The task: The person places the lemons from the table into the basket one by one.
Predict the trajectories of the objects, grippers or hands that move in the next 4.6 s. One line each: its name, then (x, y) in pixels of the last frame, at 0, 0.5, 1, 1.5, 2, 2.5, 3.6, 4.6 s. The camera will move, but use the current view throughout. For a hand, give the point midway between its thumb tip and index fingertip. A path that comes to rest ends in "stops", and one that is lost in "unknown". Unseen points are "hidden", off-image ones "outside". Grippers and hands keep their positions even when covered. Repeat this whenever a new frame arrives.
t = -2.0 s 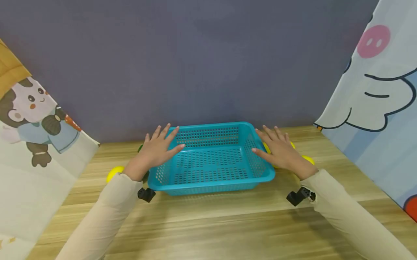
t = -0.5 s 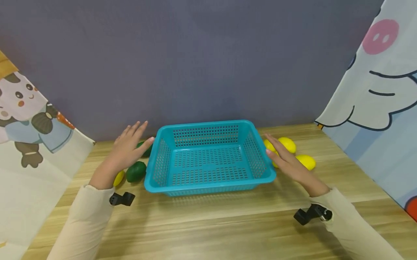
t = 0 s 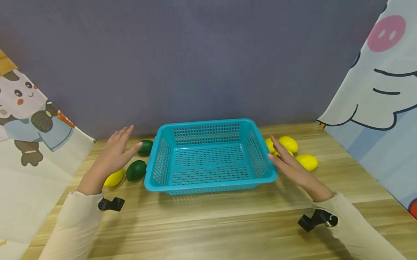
left hand: (137, 135) (125, 147) (119, 155) (118, 160) (118, 164) (119, 169) (120, 171) (116, 174)
right hand: (272, 146) (270, 152) (270, 155) (269, 157) (266, 156) (266, 156) (267, 158) (266, 163)

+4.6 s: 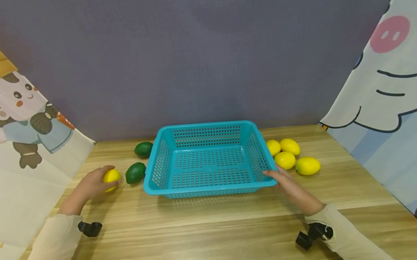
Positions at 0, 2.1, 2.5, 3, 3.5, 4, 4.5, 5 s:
yellow lemon: (111, 179) (120, 158) (123, 155) (128, 151) (135, 147) (144, 145) (151, 143) (157, 138)
left hand: (115, 176) (125, 156) (129, 152) (134, 149) (141, 145) (151, 142) (157, 139) (163, 134)

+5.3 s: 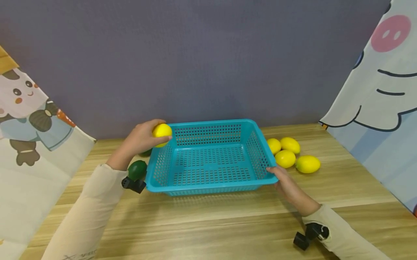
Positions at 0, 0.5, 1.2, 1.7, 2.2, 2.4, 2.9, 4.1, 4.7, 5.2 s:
yellow lemon: (162, 134) (168, 133) (174, 129) (179, 130) (182, 131) (184, 131) (184, 134) (186, 141) (184, 147) (185, 150)
left hand: (168, 130) (174, 129) (180, 126) (184, 126) (189, 127) (190, 128) (190, 130) (194, 138) (191, 145) (193, 147)

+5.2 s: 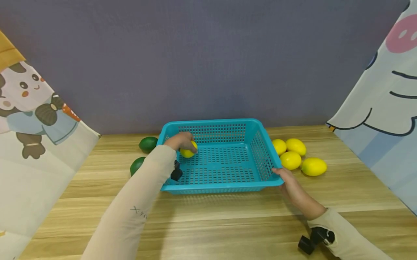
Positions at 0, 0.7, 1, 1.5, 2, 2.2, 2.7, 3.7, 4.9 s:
left hand: (197, 146) (197, 147) (197, 147) (198, 146) (198, 141) (198, 138) (193, 128) (172, 122) (145, 140)

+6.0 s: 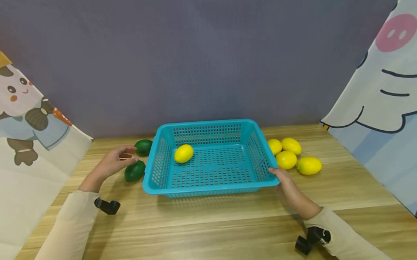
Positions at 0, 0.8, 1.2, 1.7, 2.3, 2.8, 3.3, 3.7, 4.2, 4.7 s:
dark green lemon: (135, 171) (135, 171) (135, 171) (136, 171) (136, 171) (136, 170) (134, 165) (133, 163) (132, 157) (134, 153)
left hand: (136, 154) (140, 159) (141, 162) (143, 163) (143, 163) (143, 161) (139, 156) (137, 153) (137, 148) (138, 143)

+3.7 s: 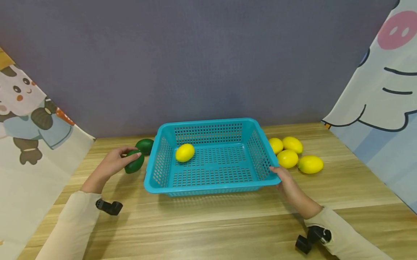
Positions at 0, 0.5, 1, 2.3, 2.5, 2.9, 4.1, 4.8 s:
dark green lemon: (134, 162) (133, 156) (135, 152) (145, 141) (149, 140) (154, 138) (174, 133) (182, 133)
left hand: (139, 152) (139, 147) (140, 143) (151, 132) (155, 131) (161, 129) (182, 124) (189, 124)

